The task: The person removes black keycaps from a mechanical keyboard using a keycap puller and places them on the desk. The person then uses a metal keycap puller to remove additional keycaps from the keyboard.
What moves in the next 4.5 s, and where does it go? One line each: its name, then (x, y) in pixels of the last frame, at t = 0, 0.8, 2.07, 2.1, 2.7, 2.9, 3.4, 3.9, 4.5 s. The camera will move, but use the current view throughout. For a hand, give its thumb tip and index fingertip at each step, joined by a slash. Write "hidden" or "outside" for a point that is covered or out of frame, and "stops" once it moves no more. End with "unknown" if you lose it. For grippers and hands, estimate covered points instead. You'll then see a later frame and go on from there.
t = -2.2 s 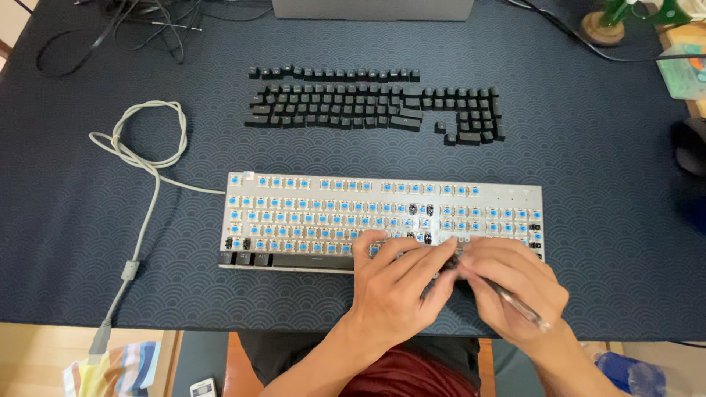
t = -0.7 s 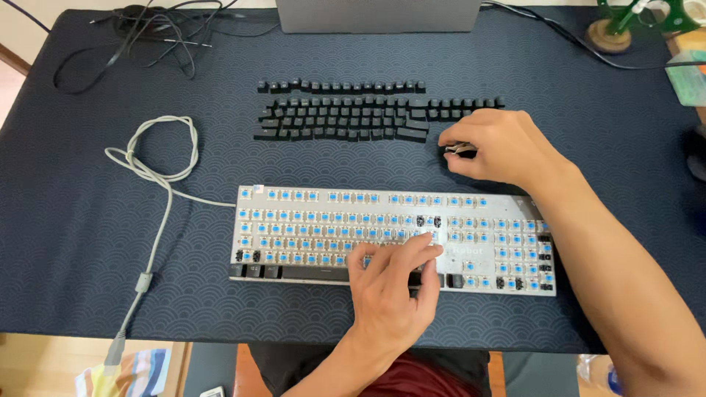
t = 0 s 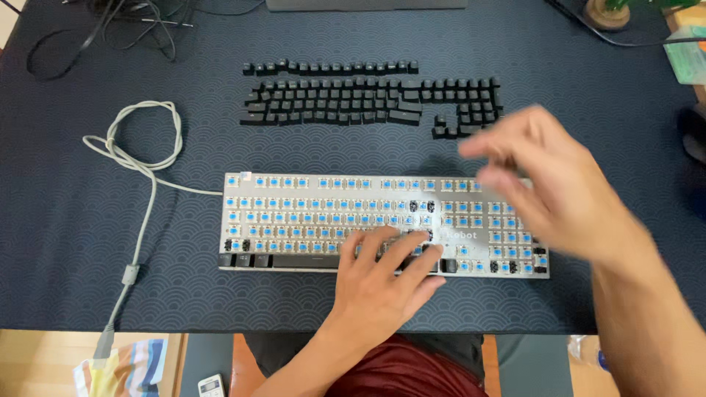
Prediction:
metal keycap puller: (505, 165) (465, 279) (488, 289) (490, 290) (485, 301) (479, 294) (483, 288) (448, 128) (461, 111)
small black keycap: (449, 266) (449, 266) (446, 266) (446, 266) (433, 265) (433, 262) (435, 247) (426, 131) (424, 134)
left hand: (443, 274)/(436, 253) (452, 266)/(437, 252) (458, 275)/(440, 260) (459, 275)/(441, 261) (438, 259)/(427, 267) (429, 261)/(429, 257) (428, 255)/(428, 245) (445, 272)/(439, 279) (440, 268)/(434, 263)
right hand: (484, 174)/(466, 151) (444, 280)/(447, 262) (449, 285)/(449, 269) (450, 286)/(450, 269) (498, 294)/(476, 280) (443, 285)/(466, 285) (444, 264)/(446, 252) (438, 135)/(437, 127) (443, 130)/(452, 105)

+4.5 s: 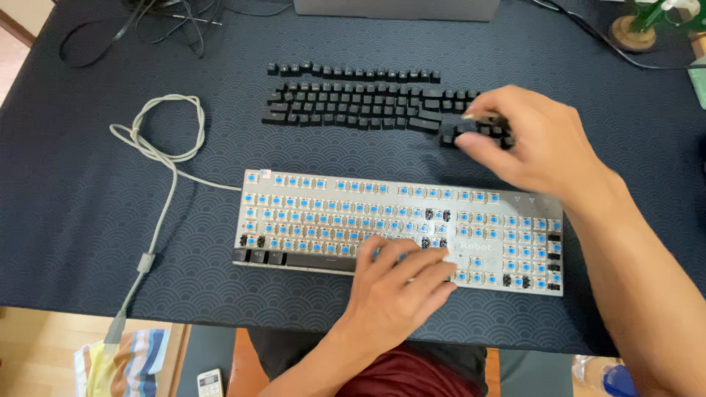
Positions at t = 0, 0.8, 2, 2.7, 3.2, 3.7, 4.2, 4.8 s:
metal keycap puller: (485, 121) (481, 285) (488, 293) (491, 303) (492, 315) (483, 325) (481, 280) (496, 285)
small black keycap: hidden (442, 274) (442, 274) (434, 276) (433, 276) (429, 277) (427, 280) (425, 267)
left hand: (455, 276)/(450, 270) (445, 280)/(429, 259) (458, 291)/(435, 252) (435, 287)/(434, 270) (436, 288)/(435, 266) (429, 282)/(434, 268) (433, 293)/(427, 272) (417, 270)/(421, 253)
right hand: (466, 139)/(476, 114) (457, 289)/(459, 275) (456, 278)/(450, 274) (447, 296)/(453, 286) (449, 291)/(448, 286) (443, 291)/(432, 293) (444, 272)/(441, 271) (482, 275)/(455, 269)

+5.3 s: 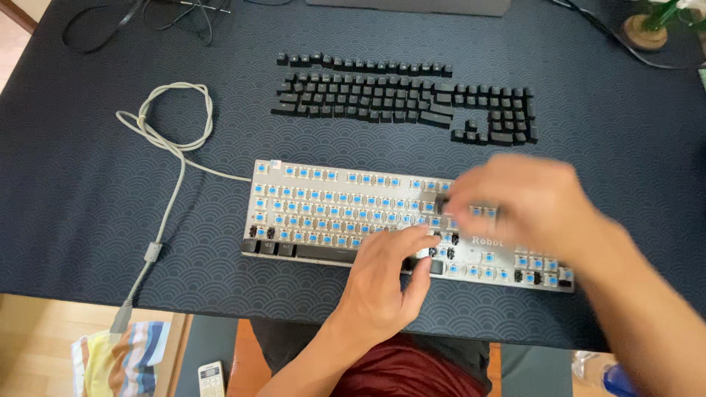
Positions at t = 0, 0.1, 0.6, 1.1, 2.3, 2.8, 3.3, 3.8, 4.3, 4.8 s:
metal keycap puller: (488, 173) (484, 156) (463, 137) (526, 212) (454, 278) (487, 277) (499, 289) (485, 316) (470, 143) (455, 126)
small black keycap: (442, 204) (454, 154) (444, 134) stops
small black keycap: (437, 267) (437, 267) (437, 267) (437, 267) (437, 267) (437, 267) (441, 272) (424, 257) (441, 137) (427, 129)
left hand: (426, 260)/(427, 235) (427, 260)/(426, 237) (430, 262)/(429, 238) (419, 267)/(412, 252) (442, 272)/(428, 253) (451, 276)/(442, 253) (444, 285)/(444, 274) (421, 271)/(418, 248) (429, 273)/(413, 250) (425, 268)/(411, 261)
right hand: (449, 217)/(454, 212) (457, 161)/(467, 159) (460, 141)/(458, 137) (481, 219)/(478, 208) (448, 274)/(434, 268) (454, 277)/(449, 266) (491, 297)/(453, 282) (446, 286)/(435, 272) (459, 145)/(453, 137) (440, 131)/(444, 115)

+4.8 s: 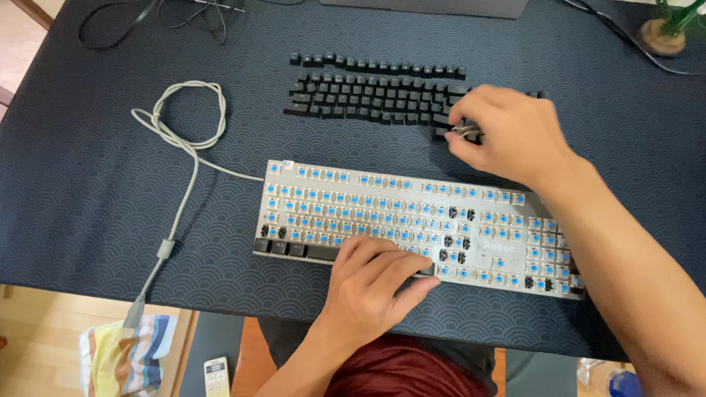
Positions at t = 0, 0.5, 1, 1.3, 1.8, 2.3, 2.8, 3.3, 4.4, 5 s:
metal keycap puller: (469, 130) (509, 222) (466, 290) (438, 282) (442, 276) (444, 281) (482, 263) (529, 161) (468, 187) (441, 128)
small black keycap: (427, 269) (427, 269) (427, 269) (427, 269) (427, 269) (427, 269) (434, 264) (453, 164) (426, 175) (424, 134)
left hand: (438, 274)/(425, 266) (438, 276)/(420, 250) (437, 271)/(423, 248) (432, 269)/(422, 250) (431, 265)/(425, 253) (428, 266)/(427, 255) (451, 264)/(435, 248) (457, 179)/(468, 136) (420, 190)/(422, 165) (394, 156)/(395, 134)
right hand: (454, 135)/(459, 120) (473, 237)/(479, 223) (431, 303)/(430, 287) (431, 278)/(425, 273) (439, 277)/(427, 271) (443, 278)/(430, 271) (447, 268)/(446, 256) (504, 164)/(466, 170) (434, 184)/(437, 186) (430, 134)/(429, 121)

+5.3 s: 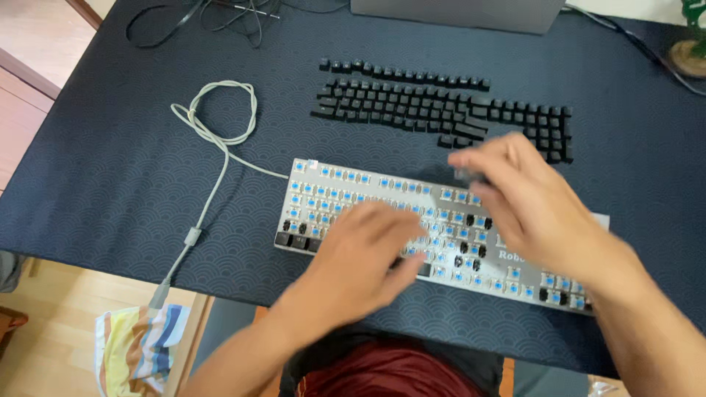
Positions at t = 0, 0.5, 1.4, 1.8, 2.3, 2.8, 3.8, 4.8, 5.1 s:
metal keycap puller: (470, 175) (481, 249) (432, 292) (454, 272) (482, 258) (489, 272) (438, 130) (400, 288) (395, 276)
small black keycap: (424, 269) (424, 269) (424, 269) (416, 261) (425, 255) (418, 243) (431, 136) stops
black spacebar keycap: (341, 249) (341, 249) (341, 249) (341, 249) (341, 249) (341, 249) (341, 249) (356, 253) (357, 253)
left hand: (422, 255)/(422, 234) (417, 271)/(408, 257) (421, 277)/(415, 256) (442, 287)/(420, 246) (432, 270)/(418, 253) (415, 256)/(418, 234) (399, 258)/(395, 253) (340, 253)/(331, 241) (341, 250)/(328, 236)
right hand: (481, 188)/(453, 156) (463, 261)/(470, 243) (432, 276)/(421, 275) (432, 275)/(427, 258) (452, 271)/(450, 260) (477, 262)/(453, 252) (435, 145)/(436, 132) (378, 274)/(407, 259) (375, 275)/(409, 252)

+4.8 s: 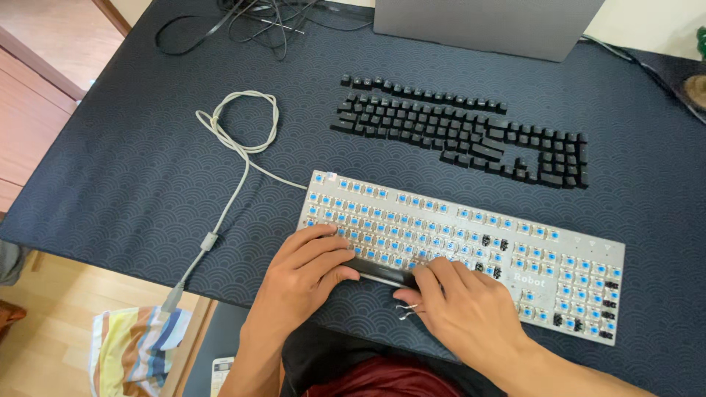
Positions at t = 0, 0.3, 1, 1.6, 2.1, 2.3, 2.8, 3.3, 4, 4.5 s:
metal keycap puller: (417, 308) (411, 295) (415, 297) (438, 161) (474, 136) (482, 135) (478, 127) (376, 228) (307, 275) (324, 262)
black spacebar keycap: (375, 270) (376, 270) (377, 267) (393, 150) (406, 152) stops
small black keycap: (334, 259) (334, 259) (334, 259) (334, 259) (334, 259) (334, 259) (334, 259) (334, 259) (323, 258) (315, 257)
left hand: (360, 269)/(352, 257) (361, 266)/(349, 252) (359, 266)/(349, 249) (375, 150)/(369, 137) (373, 149)/(374, 143) (374, 148)/(375, 141) (372, 137)/(373, 131) (340, 276)/(334, 236) (334, 267)/(325, 248) (336, 263)/(326, 247)
right hand: (396, 292)/(425, 279) (391, 293)/(427, 271) (402, 285)/(419, 269) (428, 162)/(428, 151) (454, 153)/(460, 130) (459, 148)/(464, 128) (460, 137)/(468, 114) (358, 246)/(359, 234) (311, 262)/(315, 261) (330, 253)/(324, 257)

